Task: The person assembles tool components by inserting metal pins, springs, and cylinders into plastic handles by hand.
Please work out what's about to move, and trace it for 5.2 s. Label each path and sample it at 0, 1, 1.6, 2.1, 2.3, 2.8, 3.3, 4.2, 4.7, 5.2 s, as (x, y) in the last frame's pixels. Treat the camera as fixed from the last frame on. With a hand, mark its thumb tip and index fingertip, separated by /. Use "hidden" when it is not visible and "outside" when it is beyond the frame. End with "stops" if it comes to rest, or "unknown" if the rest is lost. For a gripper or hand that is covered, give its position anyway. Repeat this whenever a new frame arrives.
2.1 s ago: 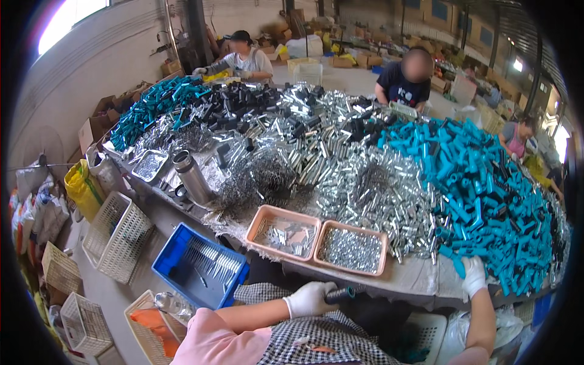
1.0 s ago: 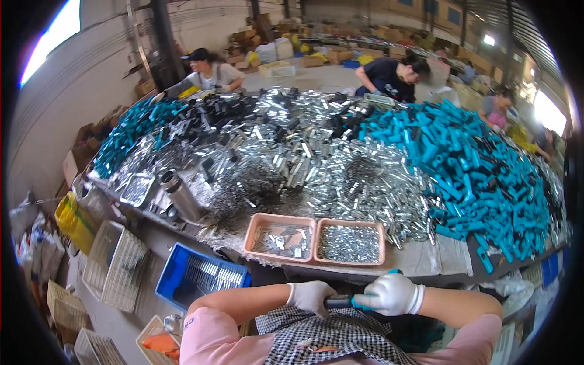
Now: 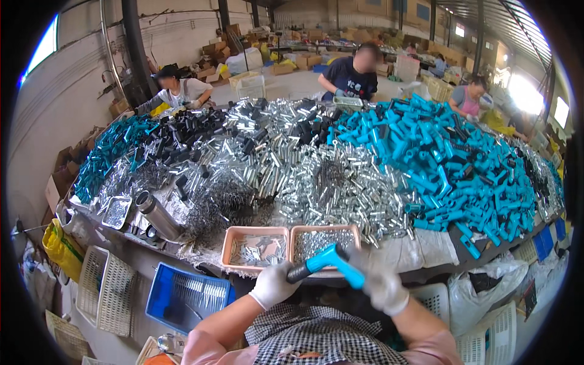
teal pistol-grip handle: (334, 259) (339, 312) (332, 296) (261, 295) (260, 310) (253, 313) hidden hidden hidden hidden
teal and black barrel assembly: (297, 273) (321, 317) (297, 288) (239, 268) (264, 287) (279, 286) (300, 294) (339, 305) (342, 306) (345, 301)
left hand: (305, 289)/(300, 281) (318, 318)/(317, 307) (279, 283)/(284, 262) (224, 253)/(242, 255) (260, 272)/(275, 275) (289, 283)/(296, 282) (337, 308)/(340, 298) (333, 311)/(332, 302) stops
right hand: (362, 281)/(349, 264) (342, 309)/(330, 280) (331, 312)/(323, 284) (278, 235)/(280, 221) (282, 217)/(287, 209) (299, 249)/(292, 241) (334, 301)/(330, 285) (339, 305)/(343, 289) (342, 308)/(349, 299) (341, 306)/(343, 290)

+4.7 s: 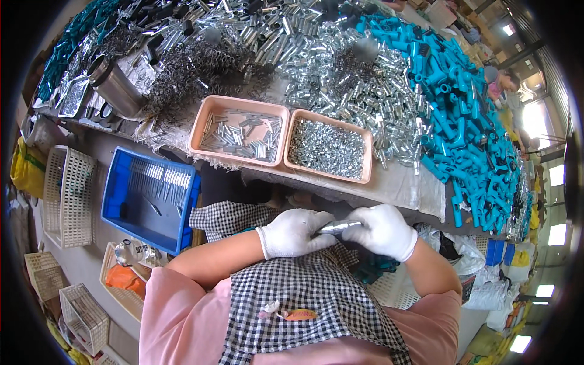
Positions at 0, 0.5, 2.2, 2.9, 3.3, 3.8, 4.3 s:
teal and black barrel assembly: (339, 233) (346, 228) hidden (323, 205) (280, 205) (308, 206) hidden
shiny metal nozzle tube: (339, 226) (337, 222) (339, 230) (320, 198) (228, 189) hidden hidden
left hand: (331, 244)/(329, 227) (331, 240)/(328, 223) (331, 245)/(329, 231) (313, 213)/(308, 208) (249, 180)/(257, 180) (322, 208)/(326, 216) (312, 197)/(323, 204)
right hand: (343, 238)/(350, 226) (343, 236)/(348, 214) (340, 238)/(349, 231) (323, 217)/(322, 207) (325, 236)/(314, 207) (321, 219)/(320, 222) (313, 199)/(310, 198)

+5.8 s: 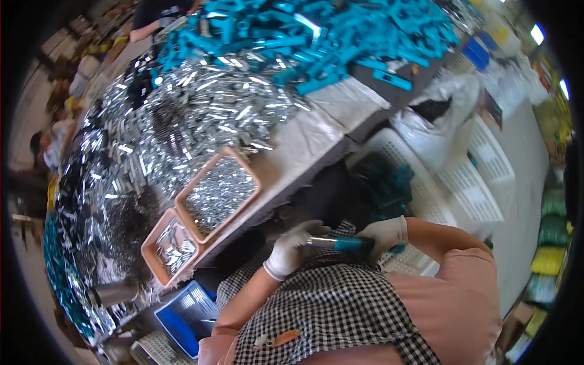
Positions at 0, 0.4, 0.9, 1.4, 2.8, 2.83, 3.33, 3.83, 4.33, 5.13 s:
teal pistol-grip handle: (395, 247) (423, 229) hidden hidden hidden hidden hidden hidden hidden hidden
dark steel cylinder: hidden hidden hidden hidden (262, 205) (257, 202) (251, 196) (246, 215) (246, 216) (259, 240)
slotted silver metal tube: hidden hidden hidden hidden (166, 173) (166, 173) (199, 226) (233, 218) (238, 207) (248, 231)
left hand: (304, 233)/(320, 224) (263, 183)/(254, 165) (275, 181)/(257, 164) (196, 163)/(174, 156) (163, 149)/(168, 158) (164, 155)/(171, 163) (185, 220)/(188, 217) (248, 231)/(230, 229) (193, 206)/(188, 191) (256, 239)/(246, 230)
right hand: (372, 261)/(351, 249) (393, 226)/(393, 221) (370, 211)/(372, 202) (350, 183)/(348, 180) (262, 215)/(255, 212) (255, 211)/(247, 204) (252, 210)/(253, 205) (250, 240)/(238, 211) (237, 226)/(234, 213) (263, 245)/(245, 228)

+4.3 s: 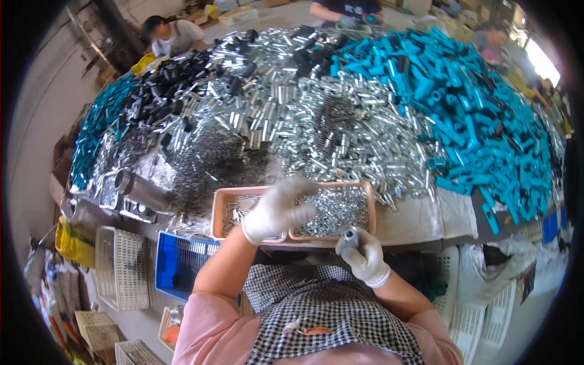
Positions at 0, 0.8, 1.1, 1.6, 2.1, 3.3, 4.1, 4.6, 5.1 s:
dark steel cylinder: (350, 246) (348, 271) (347, 281) (367, 241) (369, 266) (326, 280) (316, 271) (328, 275) (358, 281)
slotted silver metal tube: (349, 235) (346, 259) (344, 268) (350, 219) (341, 262) (310, 280) (292, 267) (305, 267) (337, 270)
coil spring: hidden hidden hidden (273, 171) (301, 249) hidden hidden hidden hidden
long metal firing pin: hidden hidden hidden hidden hidden hidden hidden (227, 252) (294, 254)
left hand: (319, 208)/(316, 190) (344, 268)/(341, 256) (302, 183)/(288, 178) (271, 174)/(269, 170) (296, 256)/(302, 249) (279, 277)/(275, 254) (232, 256)/(228, 252) (220, 244)/(219, 246) (281, 247)/(276, 241)
right hand: (342, 251)/(338, 235) (337, 272)/(335, 252) (342, 285)/(334, 262) (368, 239)/(359, 238) (367, 271)/(362, 257) (319, 291)/(315, 275) (304, 281)/(305, 266) (319, 281)/(322, 268) (350, 283)/(355, 273)

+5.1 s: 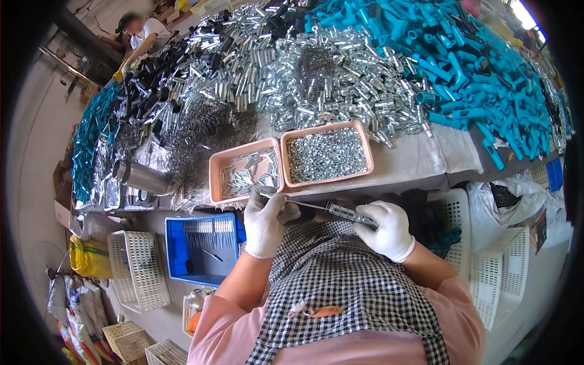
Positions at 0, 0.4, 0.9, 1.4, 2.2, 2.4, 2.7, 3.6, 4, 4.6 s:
dark steel cylinder: (365, 221) (360, 218) (365, 217) (364, 218) (382, 204) (406, 197) (424, 195) (388, 203) (350, 228) hidden
slotted silver metal tube: (341, 212) (337, 210) (341, 210) (340, 212) (362, 193) (389, 183) (411, 180) (367, 194) hidden hidden
long metal firing pin: (294, 202) (306, 202) (311, 202) (317, 205) hidden hidden hidden hidden hidden hidden
teal slotted plastic sleeve: hidden hidden hidden hidden hidden hidden hidden (326, 174) (313, 229) (313, 222)
left hand: (279, 195)/(273, 191) (294, 200)/(301, 199) (291, 193)/(304, 193) (308, 199)/(320, 201) (343, 178)/(352, 183) (376, 141)/(387, 138) (437, 119)/(438, 89) (321, 190)/(313, 165) (301, 239)/(301, 222) (304, 234)/(305, 217)
right hand: (357, 224)/(360, 212) (352, 222)/(356, 210) (357, 224)/(361, 209) (355, 224)/(359, 210) (369, 209)/(374, 192) (391, 202)/(399, 185) (411, 198)/(416, 186) (375, 212)/(377, 195) (331, 248)/(335, 214) (314, 239)/(310, 217)

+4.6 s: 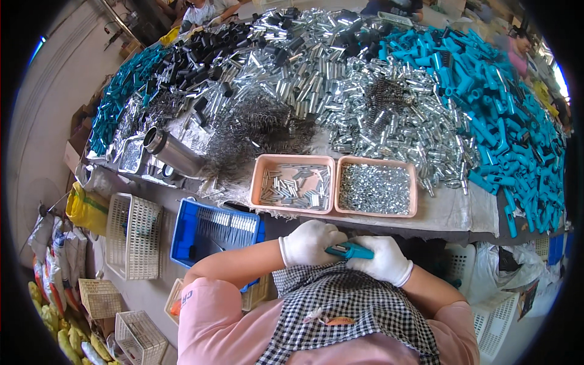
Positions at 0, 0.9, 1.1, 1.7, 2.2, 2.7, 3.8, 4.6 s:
teal slotted plastic sleeve: (349, 251) (368, 240) (370, 244) (374, 258) (391, 231) (394, 222) (408, 220) (391, 238)
left hand: (337, 260)/(342, 243) (356, 241)/(357, 233) (357, 244)/(360, 239) (363, 266)/(361, 247) (375, 211)/(369, 180) (370, 198)/(363, 191) (370, 201)/(368, 190) (382, 243)/(392, 232)
right hand: (348, 267)/(348, 245) (359, 253)/(368, 236) (362, 255)/(373, 238) (372, 269)/(379, 253) (399, 256)/(403, 236) (402, 246)/(409, 227) (411, 244)/(411, 214) (405, 249)/(385, 232)

